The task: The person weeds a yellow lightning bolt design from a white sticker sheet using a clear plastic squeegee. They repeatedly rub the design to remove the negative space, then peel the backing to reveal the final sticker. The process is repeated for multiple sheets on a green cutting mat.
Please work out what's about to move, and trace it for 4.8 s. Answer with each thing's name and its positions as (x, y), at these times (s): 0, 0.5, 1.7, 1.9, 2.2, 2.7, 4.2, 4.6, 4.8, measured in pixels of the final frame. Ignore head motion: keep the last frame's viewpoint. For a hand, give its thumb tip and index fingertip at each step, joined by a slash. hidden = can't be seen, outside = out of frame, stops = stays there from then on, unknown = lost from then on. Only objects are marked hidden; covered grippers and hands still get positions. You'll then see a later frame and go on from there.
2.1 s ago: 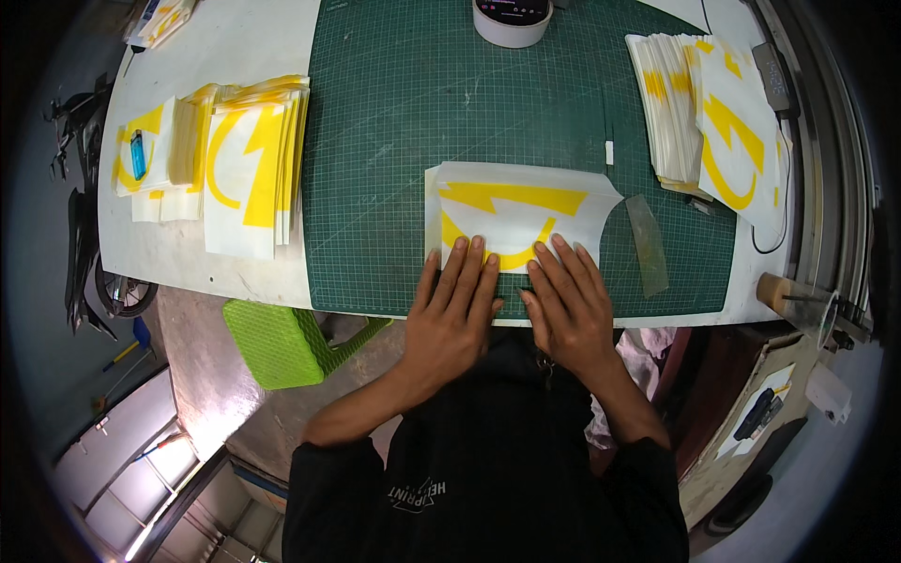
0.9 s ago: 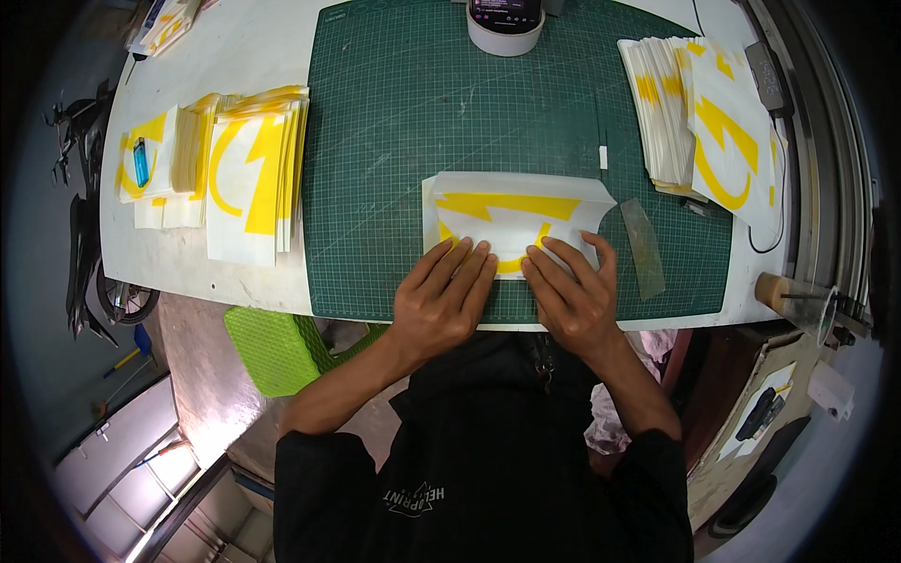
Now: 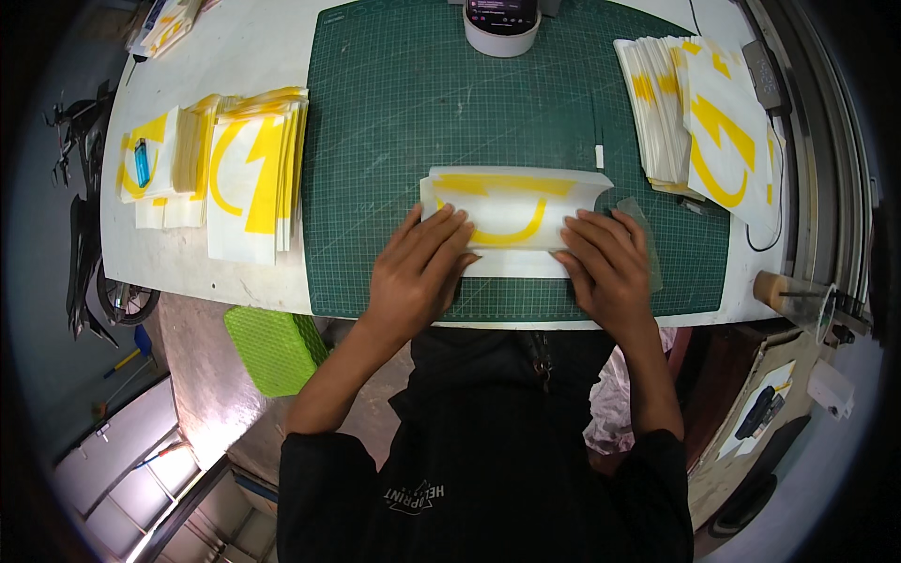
white paper sheet with yellow lightning bolt: (510, 218) (514, 197) (545, 245) (501, 272) (510, 268) (528, 221) (513, 187) stops
left hand: (467, 258)/(470, 224) (463, 256)/(462, 194) (451, 287)/(448, 267) (441, 308)/(462, 273) (458, 317)/(473, 268) (465, 229)/(459, 207) (489, 269)/(502, 243) (486, 279)/(501, 249) (487, 277)/(502, 244)
right hand: (562, 256)/(565, 235) (549, 258)/(565, 213) (593, 295)/(605, 269) (580, 307)/(569, 286) (570, 316)/(564, 278) (569, 248)/(575, 225) (542, 274)/(540, 254) stops

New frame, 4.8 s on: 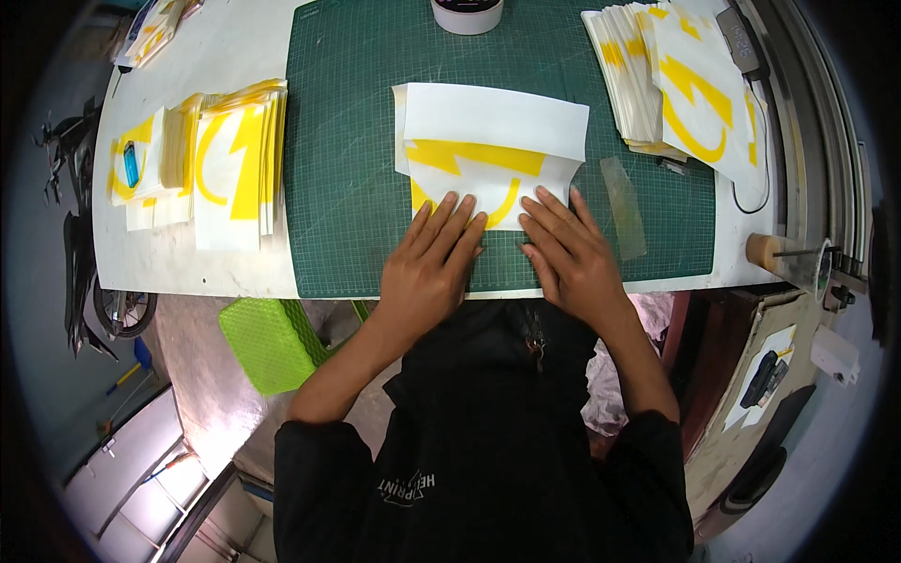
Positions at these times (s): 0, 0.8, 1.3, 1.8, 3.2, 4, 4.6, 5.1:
left hand: (470, 250)/(483, 215) (496, 263)/(489, 216) (501, 265)/(494, 213) (503, 265)/(495, 210) (488, 274)/(481, 215) (489, 275)/(495, 222) (453, 282)/(429, 227) (475, 283)/(458, 228)
right hand: (530, 248)/(526, 220) (521, 259)/(516, 224) (526, 256)/(518, 224) (528, 255)/(519, 222) (519, 260)/(517, 225) (519, 263)/(510, 228) (522, 262)/(512, 228) (503, 270)/(500, 230)

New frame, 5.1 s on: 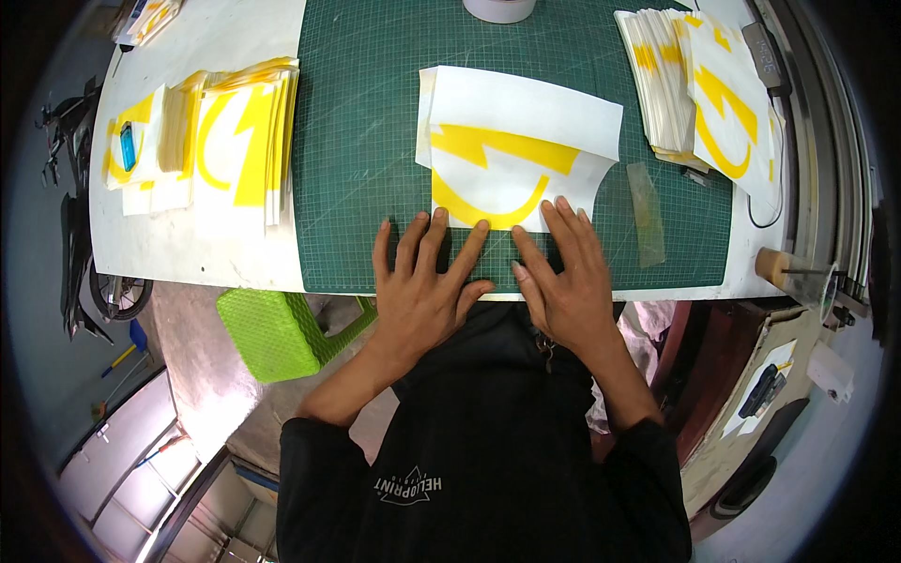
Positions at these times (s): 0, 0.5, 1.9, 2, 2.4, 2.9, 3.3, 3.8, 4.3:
clear plastic squeegee strip: (648, 214) (648, 214) (648, 214) (648, 214) (648, 214) (648, 214) (648, 214) (645, 216) (503, 247)
left hand: (490, 282)/(476, 224) (489, 279)/(476, 227) (442, 211)/(448, 170) (449, 179)/(463, 135) (461, 158)/(473, 103) (465, 190)/(474, 109) (457, 231)/(460, 133) (451, 239)/(454, 124) (440, 241)/(452, 125)
right hand: (519, 269)/(519, 229) (542, 273)/(547, 236) (507, 266)/(511, 224) (506, 267)/(511, 223) (501, 276)/(495, 230) (500, 287)/(491, 236) (497, 288)/(491, 239) (643, 235)/(669, 230) (521, 272)/(533, 243)

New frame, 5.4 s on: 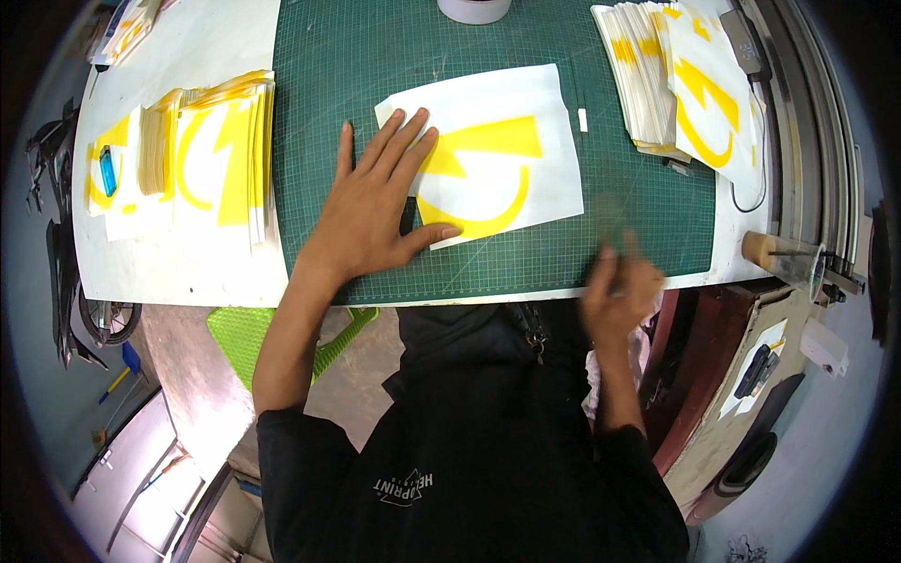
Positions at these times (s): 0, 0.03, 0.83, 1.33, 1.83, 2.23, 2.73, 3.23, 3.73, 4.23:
white paper sheet with yellow lightning bolt: (489, 153) (489, 153) (485, 162) (499, 164) (498, 173) (492, 131) (484, 143) (484, 162) (479, 148) (478, 145)
clear plastic squeegee strip: (610, 232) (632, 226) hidden hidden hidden (648, 222) stops
left hand: (448, 228)/(433, 130) (447, 228)/(433, 130) (400, 159)/(374, 128) (415, 160)/(395, 125) (436, 165)/(396, 111) (464, 207)/(429, 125) (455, 219)/(465, 180) (496, 253)/(473, 194) (488, 239)/(470, 175) (483, 238)/(467, 173)
right hand: (599, 251)/(617, 228) (621, 247)/(639, 226) (556, 145)/(555, 146) (575, 175)/(582, 192) (581, 237)/(590, 150) (545, 188)/(560, 143) (538, 202)/(526, 172) (511, 250)/(511, 196) (507, 237)/(509, 183) (502, 233)/(509, 183)

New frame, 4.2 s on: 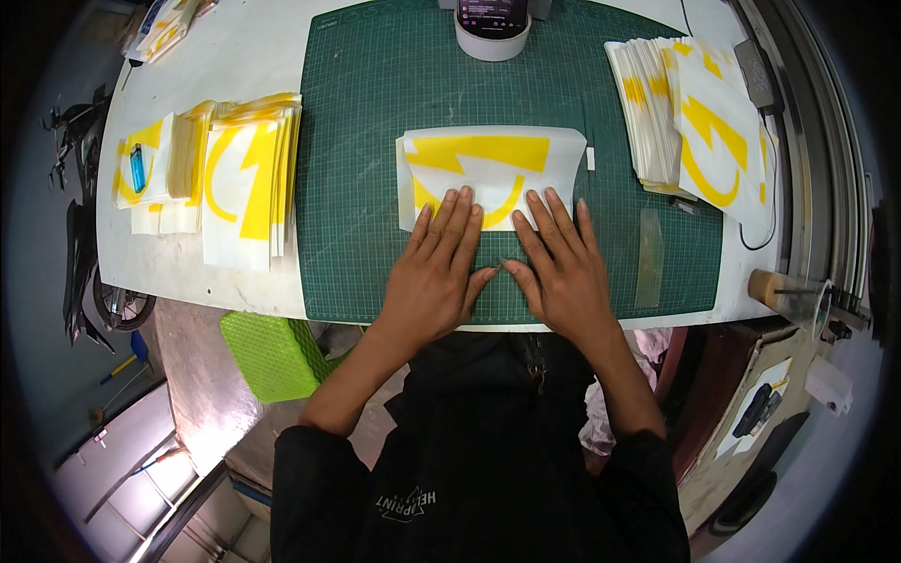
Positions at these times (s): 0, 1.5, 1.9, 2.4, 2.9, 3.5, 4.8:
white paper sheet with yellow lightning bolt: (489, 180) (492, 180) (486, 176) (489, 177) (486, 178) (487, 178) (490, 216)
left hand: (488, 270)/(476, 207) (429, 249)/(419, 205) (444, 261)/(444, 220) (451, 267)/(444, 225) (447, 254)/(435, 209) (440, 249)/(427, 206) (549, 313)/(529, 244)
right hand: (507, 266)/(517, 218) (567, 240)/(569, 209) (520, 253)/(526, 210) (465, 262)/(462, 217) (467, 257)/(461, 216) (562, 234)/(568, 199) (512, 193)/(504, 162)

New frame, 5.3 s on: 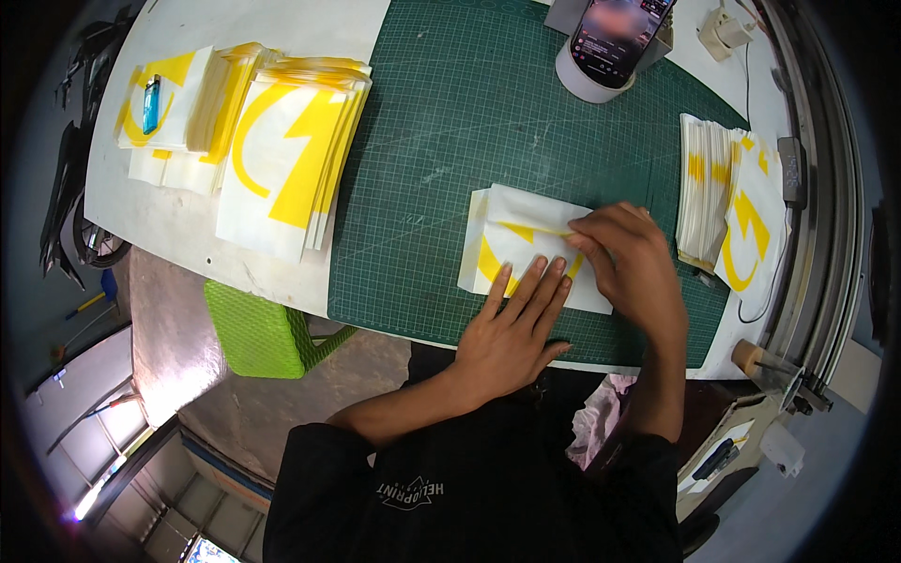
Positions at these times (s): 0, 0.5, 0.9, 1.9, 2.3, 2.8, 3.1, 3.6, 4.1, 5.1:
white paper sheet with yellow lightning bolt: (538, 248) (540, 249) (542, 248) (561, 210) (564, 197) (565, 180) (563, 203) (548, 199) (548, 222) (552, 223)
left hand: (566, 349)/(565, 281) (569, 347)/(558, 290) (569, 346)/(556, 287) (510, 265)/(477, 199) (508, 238)/(478, 167) (502, 191)/(490, 186) (495, 206)/(481, 202) (486, 173)/(471, 165) (542, 268)/(555, 212) (554, 250)/(547, 168)
right hand: (574, 245)/(578, 228) (557, 262)/(549, 231) (553, 265)/(549, 234) (595, 218)/(621, 202) (557, 292)/(576, 272) (528, 296)/(546, 267) (518, 310)/(541, 279) (503, 310)/(535, 271) (495, 345)/(527, 285) (561, 250)/(574, 206)

